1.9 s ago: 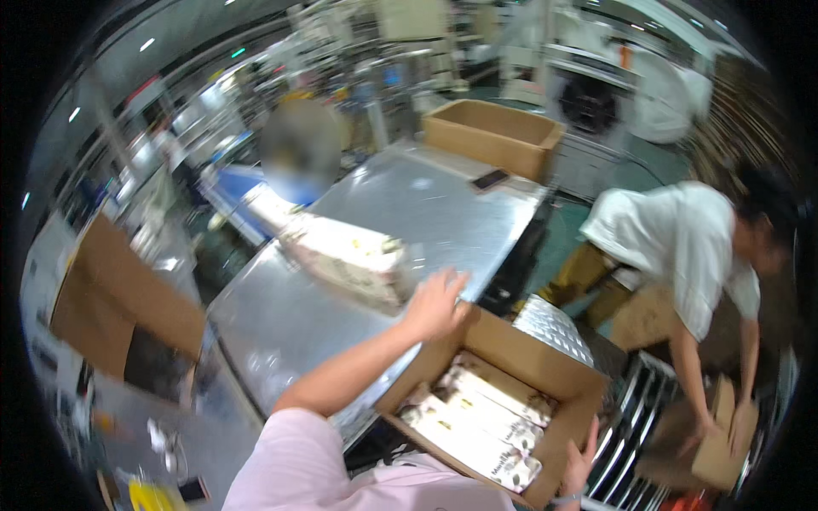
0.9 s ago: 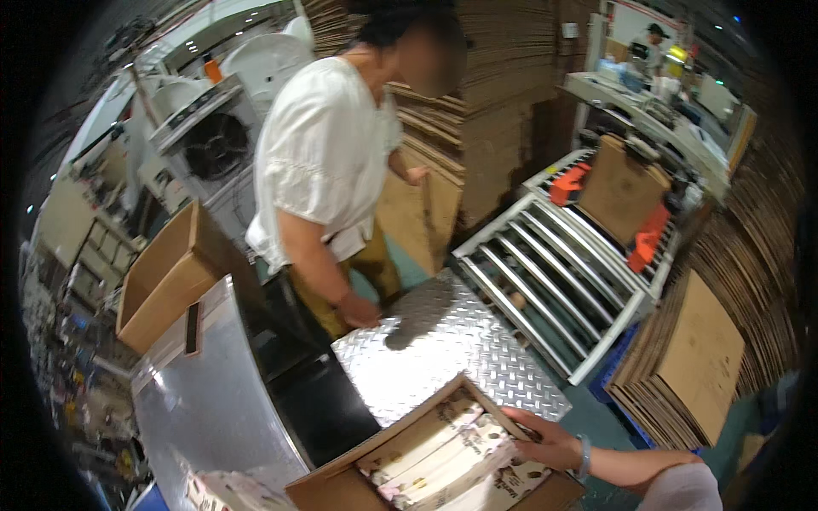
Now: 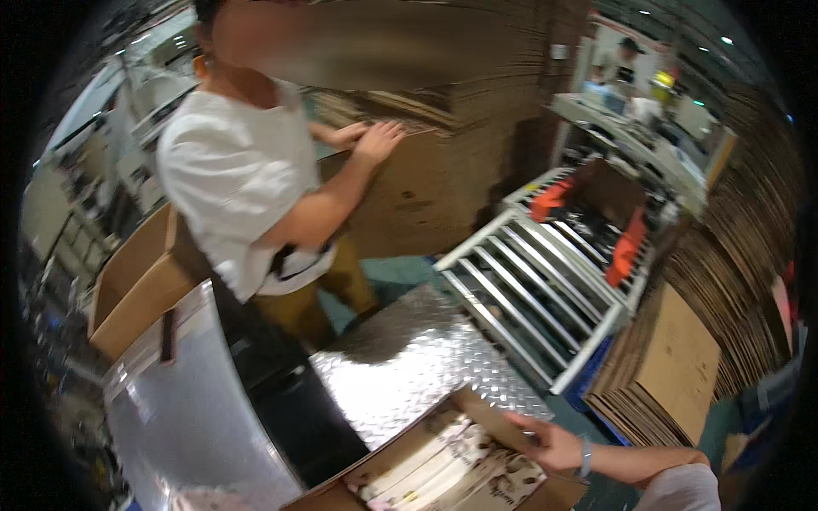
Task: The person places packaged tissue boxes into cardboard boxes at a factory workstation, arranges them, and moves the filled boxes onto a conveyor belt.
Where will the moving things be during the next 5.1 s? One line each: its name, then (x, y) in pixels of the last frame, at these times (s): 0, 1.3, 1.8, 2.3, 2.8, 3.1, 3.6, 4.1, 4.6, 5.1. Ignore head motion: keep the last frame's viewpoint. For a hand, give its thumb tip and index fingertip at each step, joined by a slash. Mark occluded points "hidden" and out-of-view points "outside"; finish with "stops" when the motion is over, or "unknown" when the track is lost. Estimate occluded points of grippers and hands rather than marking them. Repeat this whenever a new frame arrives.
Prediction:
brown cardboard box: (441, 466) hidden (442, 503) (442, 503) (442, 503) (442, 503) (442, 503) (428, 456) (433, 472) (421, 481)
pair of floral tissue packs: hidden outside (450, 475) (449, 462) (433, 472) (435, 493) (435, 493) (435, 493) hidden hidden
left hand: outside outside (440, 476)/(425, 438) (372, 450)/(362, 439) (412, 508)/(391, 473) outside/(350, 490) unknown
right hand: (523, 449)/(517, 411) outside outside outside/(424, 498) (482, 485)/(456, 438) (410, 492)/(370, 453) (715, 273)/(710, 269) outside/(498, 502) (500, 416)/(499, 404) (494, 434)/(496, 437)

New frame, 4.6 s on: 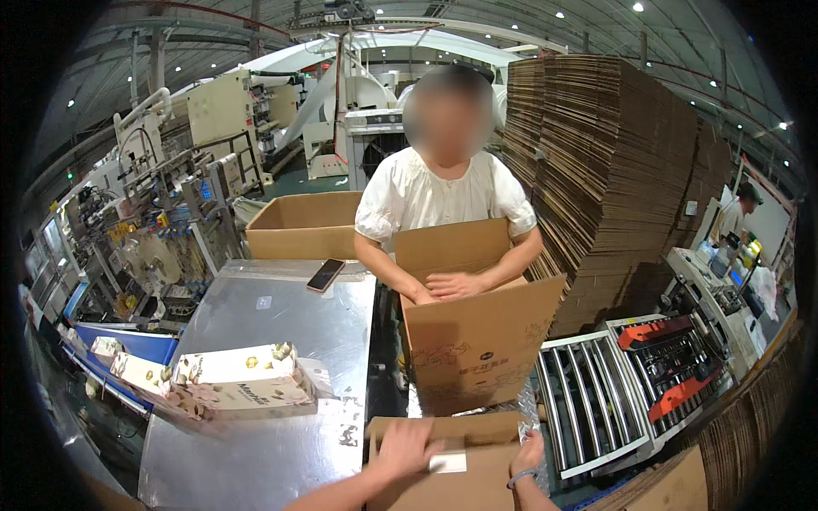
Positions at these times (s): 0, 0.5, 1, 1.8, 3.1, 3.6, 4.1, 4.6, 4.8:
brown cardboard box: (447, 466) (432, 471) (584, 393) (616, 336) hidden hidden hidden hidden hidden
brown cardboard box: (671, 487) (671, 487) (671, 487) outside (366, 498) (523, 493) (501, 435) (448, 448) (464, 437)
left hand: (434, 448)/(426, 425) (367, 467)/(350, 456) (593, 389)/(573, 378) (493, 480)/(479, 481) (492, 479)/(487, 450) (477, 446)/(444, 412) (491, 453)/(465, 424) (506, 379)/(491, 347) (485, 480)/(479, 446)
right hand: (521, 441)/(523, 434) (516, 439)/(514, 446) (648, 337)/(650, 332) outside (590, 450)/(570, 436) (623, 438)/(621, 431) (529, 479)/(534, 474) (508, 461)/(496, 461) outside/(563, 477)

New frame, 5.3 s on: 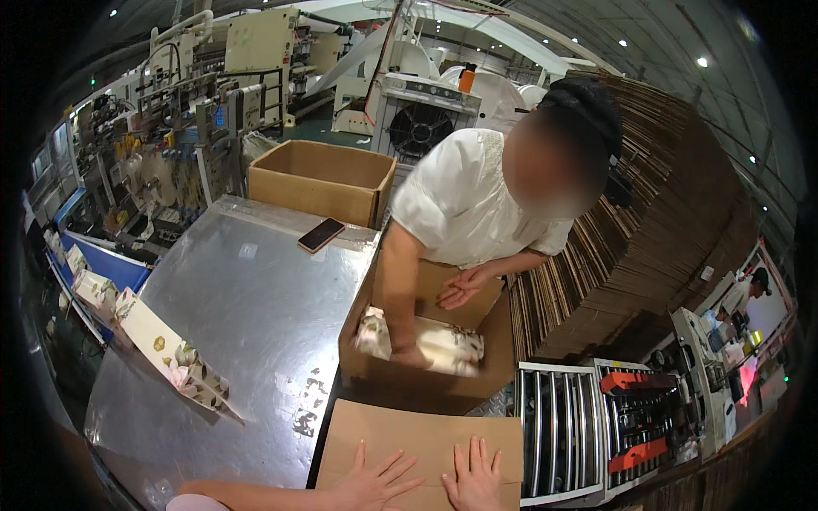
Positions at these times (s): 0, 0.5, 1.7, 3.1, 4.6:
brown cardboard box: (419, 460) (461, 476) (257, 389) stops
bunch of three floral tissue packs: hidden hidden (232, 387) (226, 412) (433, 489)
left hand: outside/(418, 476) (349, 453)/(318, 432) (188, 343)/(190, 320) (176, 398)/(186, 398) (398, 433)/(399, 412)
right hand: (444, 477)/(461, 448) (549, 465)/(560, 441) (231, 403)/(251, 350) (263, 417)/(278, 397) outside

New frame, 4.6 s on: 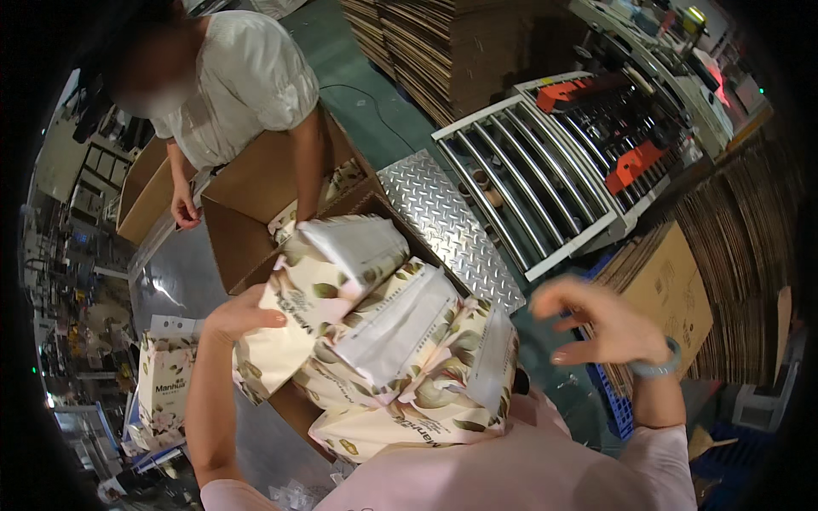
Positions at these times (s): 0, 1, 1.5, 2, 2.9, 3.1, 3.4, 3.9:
brown cardboard box: (371, 319) (358, 327) (368, 336) (373, 319) (378, 312) stops
bunch of three floral tissue packs: (381, 339) (382, 318) (397, 318) stops
clear plastic adhesive hook: hidden hidden hidden hidden (348, 305) (414, 296) (409, 297) (301, 384)
clear plastic adhesive hook: hidden hidden hidden (280, 492) (272, 486) (282, 497) outside hidden
left hand: (282, 315)/(294, 286) (409, 315)/(409, 293) (279, 481)/(272, 484) (284, 489)/(289, 493) (266, 490)/(263, 487) (291, 507)/(287, 504) outside (289, 392)/(281, 378)
right hand: (541, 397)/(522, 349) (438, 397)/(427, 393) (370, 338)/(353, 324) (379, 344)/(367, 328) (355, 308)/(361, 316) (411, 291)/(416, 297) (403, 295)/(409, 302) (308, 379)/(307, 376)

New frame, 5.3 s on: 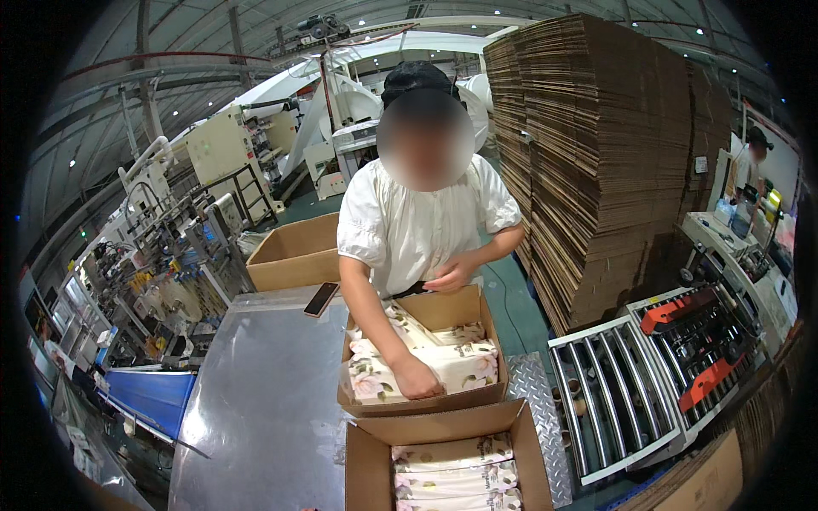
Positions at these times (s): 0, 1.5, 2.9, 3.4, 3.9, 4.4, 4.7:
brown cardboard box: (447, 466) (447, 466) (447, 466) (446, 469) (464, 461) (464, 473) (454, 472)
floral tissue pack: hidden hidden (125, 404) (125, 404) (160, 412) (218, 447) (225, 437)
left hand: outside outside outside outside (203, 397)/(188, 389) (254, 466)/(233, 433) (269, 468)/(261, 431)
right hand: outside outside outside (527, 442)/(542, 420) (546, 464)/(569, 429) (534, 473)/(556, 438) (536, 469)/(548, 437)

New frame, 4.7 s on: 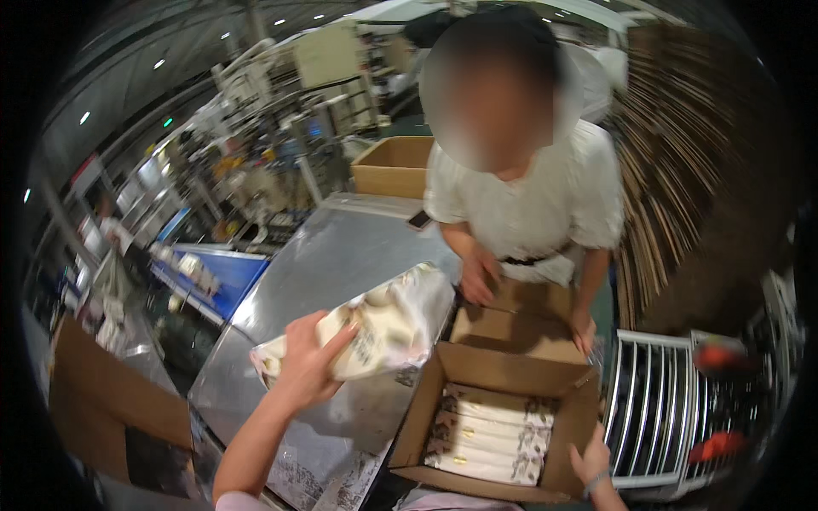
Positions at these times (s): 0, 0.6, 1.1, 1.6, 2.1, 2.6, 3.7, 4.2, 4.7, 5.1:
brown cardboard box: (496, 424) (491, 422) (495, 415) (496, 411) (517, 415) (487, 412) (492, 407) (491, 408) (494, 410) (488, 429)
floral tissue pack: (355, 332) (484, 462) (502, 462) (504, 469) stops
floral tissue pack: (198, 272) (198, 272) (198, 272) (198, 272) (276, 305) (339, 327) (360, 323) (370, 305) (528, 403) (489, 433)
left hand: (342, 372)/(353, 333) (494, 486)/(527, 471) (455, 473)/(476, 448) (380, 335)/(377, 311) (292, 303)/(277, 286) (301, 367)/(283, 334) (329, 355)/(305, 315) (331, 355)/(319, 306) (445, 431)/(480, 407) (480, 448)/(507, 421)
right hand: (573, 447)/(596, 421) (580, 434)/(587, 416) (573, 442)/(585, 421) (562, 438)/(573, 416) (563, 442)/(575, 417) (557, 445)/(570, 420) (559, 445)/(574, 420) (561, 444)/(575, 420) (567, 443)/(578, 419) (574, 441)/(583, 417)

